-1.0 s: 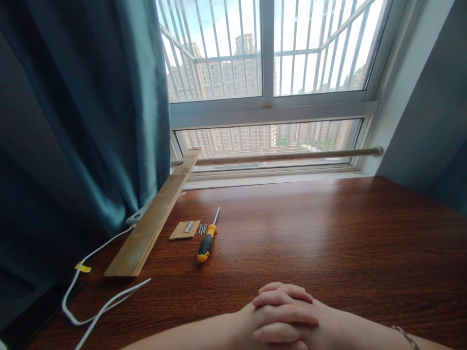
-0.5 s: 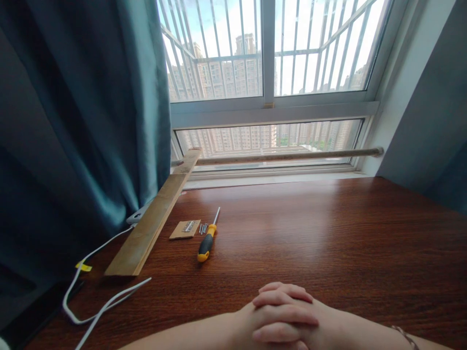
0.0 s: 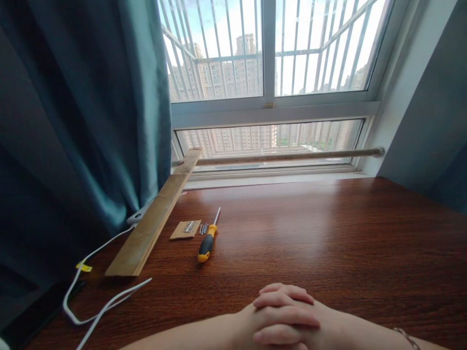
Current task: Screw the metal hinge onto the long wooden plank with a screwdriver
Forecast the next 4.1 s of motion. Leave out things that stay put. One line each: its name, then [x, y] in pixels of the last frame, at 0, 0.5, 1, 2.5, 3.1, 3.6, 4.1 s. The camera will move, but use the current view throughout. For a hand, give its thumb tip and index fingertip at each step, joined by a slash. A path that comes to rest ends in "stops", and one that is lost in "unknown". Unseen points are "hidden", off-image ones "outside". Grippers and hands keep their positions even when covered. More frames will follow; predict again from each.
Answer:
left hand: [286, 285]/[279, 278] [286, 285]/[278, 278] [286, 284]/[272, 273] [285, 286]/[275, 275] [282, 291]/[275, 279] [269, 302]/[267, 279] [271, 305]/[270, 279]
right hand: outside/[261, 338] [281, 339]/[260, 327] outside/[261, 341] outside/[259, 349] outside/[262, 345] outside/[259, 348] outside/[258, 341]

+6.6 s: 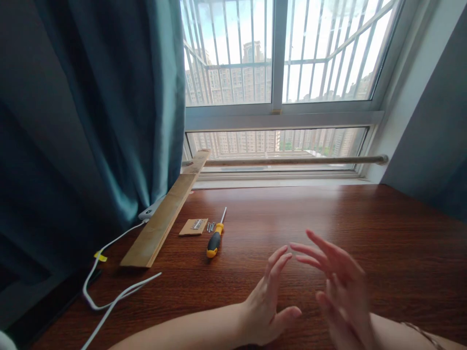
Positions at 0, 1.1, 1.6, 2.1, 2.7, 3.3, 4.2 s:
left hand: [296, 322]/[286, 261] [277, 305]/[292, 281] [296, 319]/[312, 304] [283, 310]/[293, 281] [295, 321]/[302, 283] [301, 330]/[317, 317] [300, 338]/[314, 316]
right hand: [309, 308]/[300, 262] [288, 304]/[274, 330] [285, 340]/[260, 323] outside/[259, 327] [283, 349]/[259, 325] outside/[260, 321] [287, 346]/[259, 322]

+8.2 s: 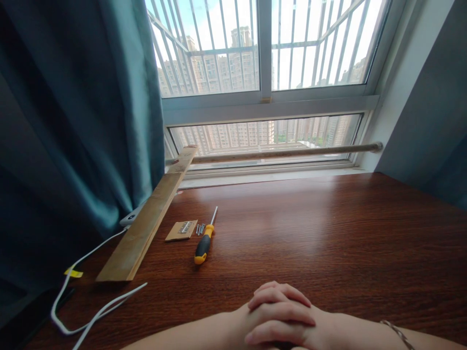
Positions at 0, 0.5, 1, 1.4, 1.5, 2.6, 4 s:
left hand: [297, 336]/[312, 304] [296, 336]/[309, 295] [291, 335]/[305, 291] [295, 348]/[310, 314] [295, 345]/[312, 320] [298, 339]/[312, 316] [279, 332]/[296, 291]

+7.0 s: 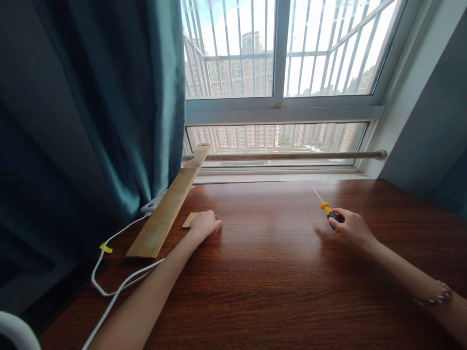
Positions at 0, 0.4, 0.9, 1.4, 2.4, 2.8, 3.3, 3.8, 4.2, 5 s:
yellow and black screwdriver: [331, 213] [364, 221] [369, 223] [369, 223] [377, 226] stops
bunch of metal screws: [217, 218] [216, 219] [215, 218] [218, 218] [273, 231] [290, 228] [318, 212] hidden hidden hidden
left hand: [221, 220]/[212, 220] [222, 222]/[211, 219] [219, 220]/[210, 220] [216, 221]/[213, 222] [273, 235]/[268, 241] [293, 233]/[293, 239] [299, 242]/[296, 235] [291, 249]/[291, 245] stops
right hand: [330, 219]/[328, 214] [362, 224]/[364, 222] [365, 226]/[368, 224] [366, 227]/[369, 223] [275, 232]/[267, 237] [285, 224]/[284, 227] [312, 213]/[310, 216] [347, 219]/[348, 220] [346, 220]/[350, 219] [345, 219]/[345, 220]

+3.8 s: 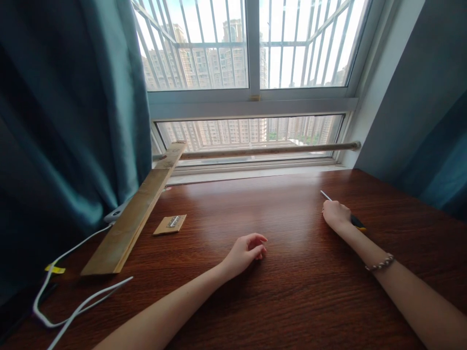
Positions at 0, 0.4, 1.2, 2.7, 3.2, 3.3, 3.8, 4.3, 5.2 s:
long wooden plank: [145, 197] [145, 197] [145, 197] [143, 196] [142, 194] [148, 190] [226, 186] [272, 200] [267, 201]
left hand: [267, 248]/[268, 244] [267, 249]/[268, 245] [267, 250]/[268, 246] [121, 211]/[123, 220] unknown
right hand: [325, 211]/[326, 211] [324, 212]/[327, 210] [323, 211]/[323, 212] [115, 265]/[124, 247] [129, 251]/[132, 243] [137, 238]/[134, 241] [227, 240]/[232, 240] [290, 257]/[292, 257] [288, 248]/[286, 251]

